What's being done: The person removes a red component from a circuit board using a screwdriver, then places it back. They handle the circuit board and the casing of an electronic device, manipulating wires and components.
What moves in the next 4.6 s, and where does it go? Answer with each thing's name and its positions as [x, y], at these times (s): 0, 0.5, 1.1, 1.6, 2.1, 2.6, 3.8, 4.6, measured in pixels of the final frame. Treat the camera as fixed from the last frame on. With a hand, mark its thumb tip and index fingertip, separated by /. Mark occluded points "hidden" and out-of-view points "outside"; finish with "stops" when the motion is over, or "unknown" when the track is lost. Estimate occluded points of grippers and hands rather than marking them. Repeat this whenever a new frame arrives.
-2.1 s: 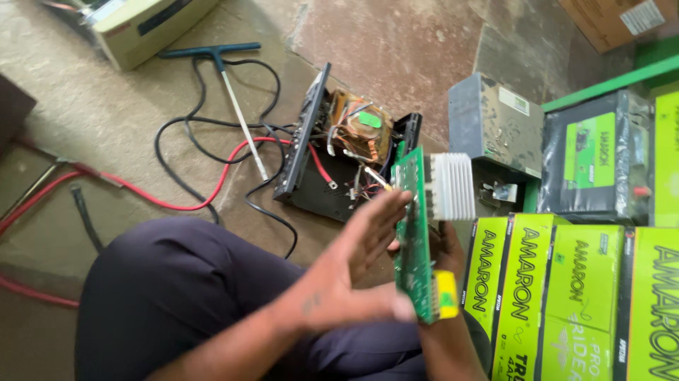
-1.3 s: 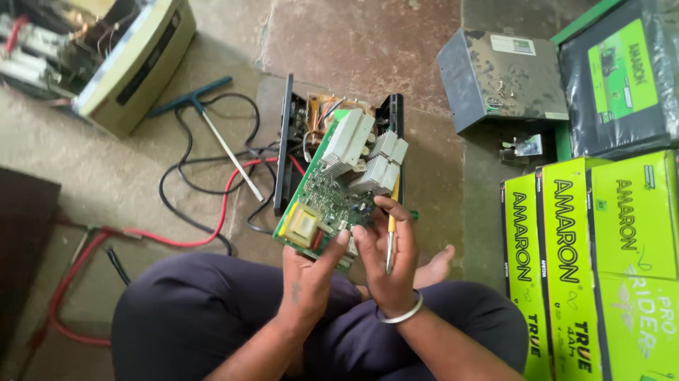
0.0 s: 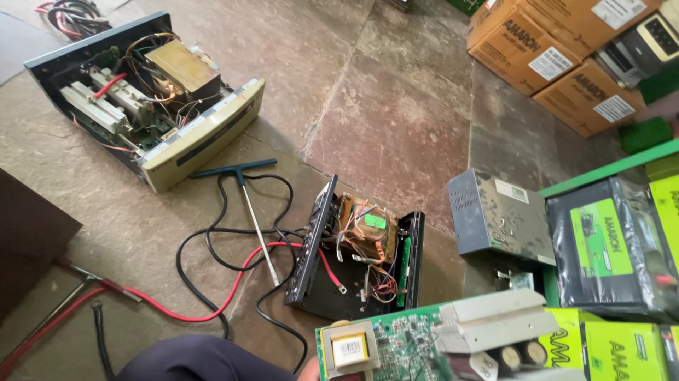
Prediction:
green circuit board with heat sinks: [430, 344] [414, 323] [369, 293] [369, 293] [359, 282] [366, 289] [331, 264] [345, 267]
thin yellow-handled tool: hidden hidden [513, 327] [416, 366] [474, 343] [447, 328] [365, 357] [381, 342]
left hand: outside/[383, 307] [367, 379]/[372, 299] [356, 343]/[359, 291] [356, 344]/[361, 295] [350, 327]/[351, 288] [341, 326]/[352, 292] [314, 295]/[320, 280] [320, 306]/[329, 278]
right hand: [460, 310]/[462, 307] [448, 317]/[449, 311] [511, 345]/[515, 326] [400, 365]/[392, 340] [456, 355]/[472, 322] [435, 334]/[438, 316] [366, 363]/[369, 347] [378, 350]/[383, 334]

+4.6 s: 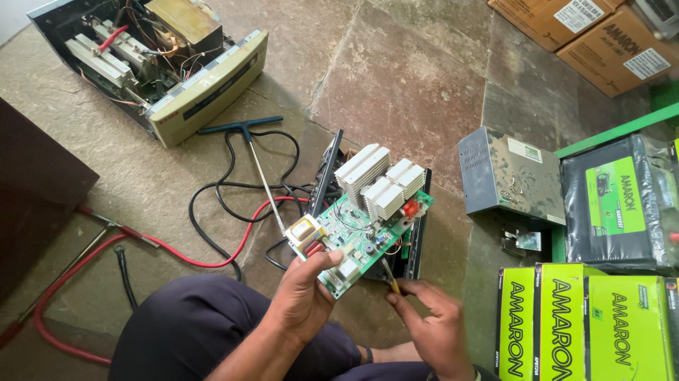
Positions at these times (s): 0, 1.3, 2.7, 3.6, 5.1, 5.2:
green circuit board with heat sinks: [361, 220] [300, 182] [281, 176] [295, 180] [305, 185] [302, 185]
thin yellow-handled tool: [395, 286] [344, 323] [350, 328] stops
left hand: [337, 255]/[345, 231] [298, 223]/[288, 191] [274, 199]/[271, 191] [286, 204]/[285, 194] [296, 206]/[296, 194] [295, 206]/[295, 197]
right hand: [391, 300]/[396, 286] [348, 328]/[347, 324] [324, 238]/[329, 233] [317, 249]/[323, 241] stops

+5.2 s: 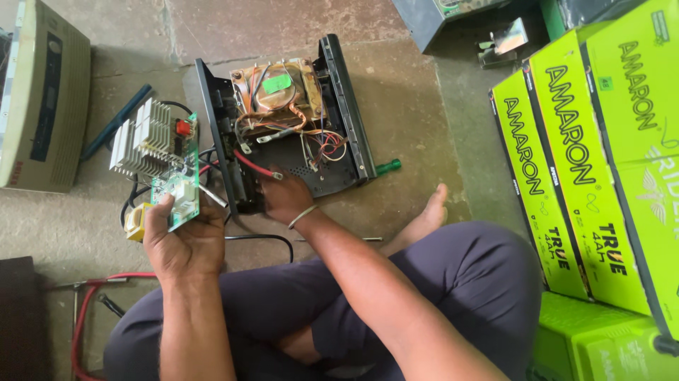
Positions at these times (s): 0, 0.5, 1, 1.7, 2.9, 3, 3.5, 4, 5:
green circuit board with heat sinks: [162, 169] [147, 172] [141, 182] [147, 170] [159, 191] [155, 192] [168, 193] [156, 195] [153, 172]
left hand: [167, 197]/[169, 184] [155, 200]/[153, 185] [160, 210]/[155, 194] [170, 218]/[157, 188] [176, 241]/[166, 200] [175, 241]/[162, 202] [184, 248]/[176, 205] [178, 249]/[164, 207] [177, 217]/[162, 185]
right hand: [268, 196]/[264, 183] [293, 211]/[292, 207] [265, 211]/[281, 204] [273, 210]/[286, 199] [333, 186]/[325, 189] [339, 177]/[332, 177] [323, 195]/[331, 185] [337, 180]/[335, 185] [413, 136]/[415, 136]

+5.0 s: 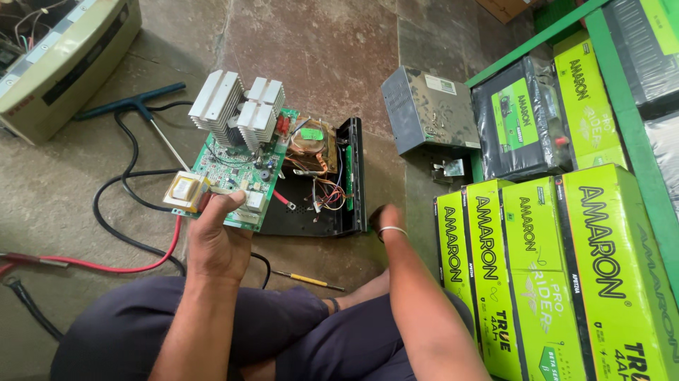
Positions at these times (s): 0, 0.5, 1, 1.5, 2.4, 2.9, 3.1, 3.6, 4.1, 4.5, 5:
green circuit board with heat sinks: [236, 153] [240, 149] [228, 148] [221, 152] [218, 147] [214, 148] stops
left hand: [238, 197]/[229, 167] [241, 196]/[237, 170] [231, 194]/[228, 171] [227, 198]/[222, 169] [223, 196]/[220, 174] [217, 195]/[214, 172] [218, 195]/[219, 172] [221, 194]/[210, 167] [221, 201]/[213, 161] [222, 195]/[212, 165] [218, 195]/[210, 165]
right hand: [374, 214]/[374, 215] [348, 164]/[346, 172] [341, 171]/[338, 174] [347, 191]/[346, 190] [349, 187]/[348, 178] [345, 187]/[342, 184] [339, 190]/[337, 184] [334, 234]/[337, 220] [322, 232]/[331, 215] [321, 226]/[325, 215] [318, 224]/[317, 224]

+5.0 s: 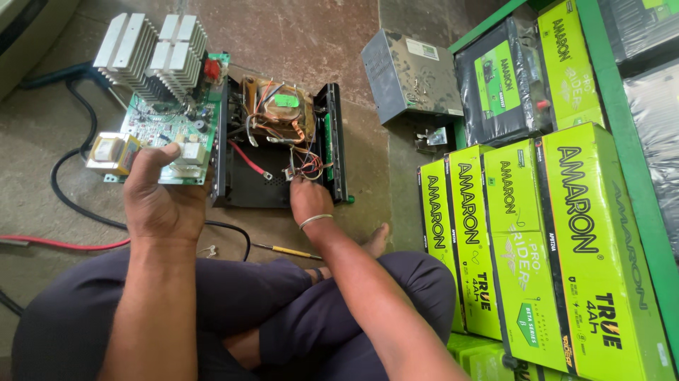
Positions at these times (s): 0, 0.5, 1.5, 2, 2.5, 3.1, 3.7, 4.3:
green circuit board with heat sinks: [164, 106] [159, 102] [130, 135] [119, 159] [127, 167] [127, 131] stops
black metal casing with transformer: [280, 143] [280, 143] [280, 143] [280, 143] [280, 143] [284, 124] [285, 121] [302, 97]
left hand: [171, 150]/[162, 120] [163, 143]/[160, 111] [117, 154]/[118, 149] [119, 173]/[117, 175] [123, 176]/[110, 173] [212, 104]/[185, 92] [238, 59]/[238, 78] [243, 48]/[224, 40]
right hand: [299, 186]/[298, 187] [375, 182]/[376, 184] [341, 167]/[347, 165] [345, 167]/[344, 162] [337, 159]/[334, 155] [322, 123]/[329, 123] [326, 93]/[320, 91] [345, 96]/[354, 56]

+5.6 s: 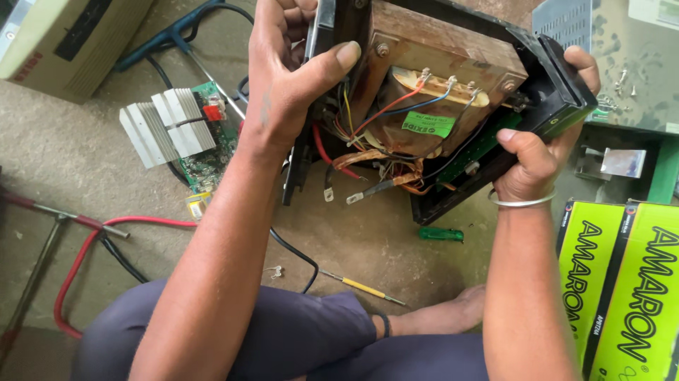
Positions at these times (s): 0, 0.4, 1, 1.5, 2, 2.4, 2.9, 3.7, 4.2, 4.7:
black metal casing with transformer: [424, 106] [422, 114] [419, 120] [424, 113] [432, 119] [431, 120] [431, 121] [425, 111] [439, 82] [396, 122]
left hand: [349, 51]/[318, 2] [342, 56]/[328, 23] [338, 61]/[335, 37] [335, 79]/[315, 22] [340, 77]/[335, 46] [355, 77]/[335, 51] [356, 79]/[339, 34] [351, 77]/[328, 18] [373, 77]/outside [321, 60]/[319, 30]
right hand: [515, 136]/[566, 57] [523, 120]/[561, 61] [516, 122]/[552, 64] [526, 131]/[577, 73] [575, 125]/[573, 77] [572, 117]/[572, 75] [574, 125]/[575, 78] [579, 118]/[581, 69] [508, 110]/[519, 48] [461, 114]/[477, 91]

